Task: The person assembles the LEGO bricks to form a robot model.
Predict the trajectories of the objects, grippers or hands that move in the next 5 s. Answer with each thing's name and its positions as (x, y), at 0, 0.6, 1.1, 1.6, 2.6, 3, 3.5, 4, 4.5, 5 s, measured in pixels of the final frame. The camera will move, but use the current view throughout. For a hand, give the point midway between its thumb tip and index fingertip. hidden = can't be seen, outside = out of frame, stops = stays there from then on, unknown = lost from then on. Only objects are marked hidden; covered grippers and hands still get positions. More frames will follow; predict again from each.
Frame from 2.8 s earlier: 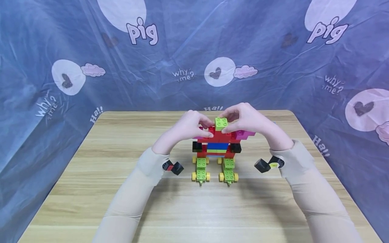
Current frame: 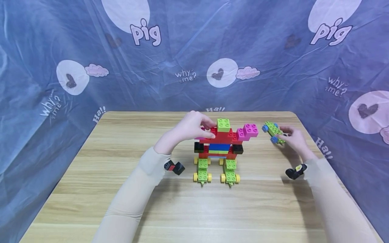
lime green LEGO car base with blue wheels: (274, 133) (274, 133) (272, 134) (272, 133) (268, 124) (263, 112) (252, 102) (241, 103) (233, 109) (227, 116)
right hand: (284, 131) (283, 132) (282, 133) (279, 132) (278, 124) (271, 112) (260, 101) (249, 102) (239, 107) (232, 115)

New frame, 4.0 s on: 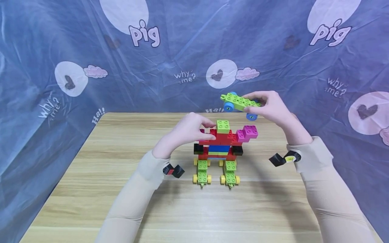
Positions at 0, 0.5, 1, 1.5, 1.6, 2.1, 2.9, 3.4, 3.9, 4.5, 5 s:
lime green LEGO car base with blue wheels: (241, 104) (232, 110) (226, 117) (224, 120) stops
left hand: (220, 132) (217, 119) (218, 111) (222, 115) (222, 115) stops
right hand: (248, 103) (239, 109) (231, 116) (230, 119) stops

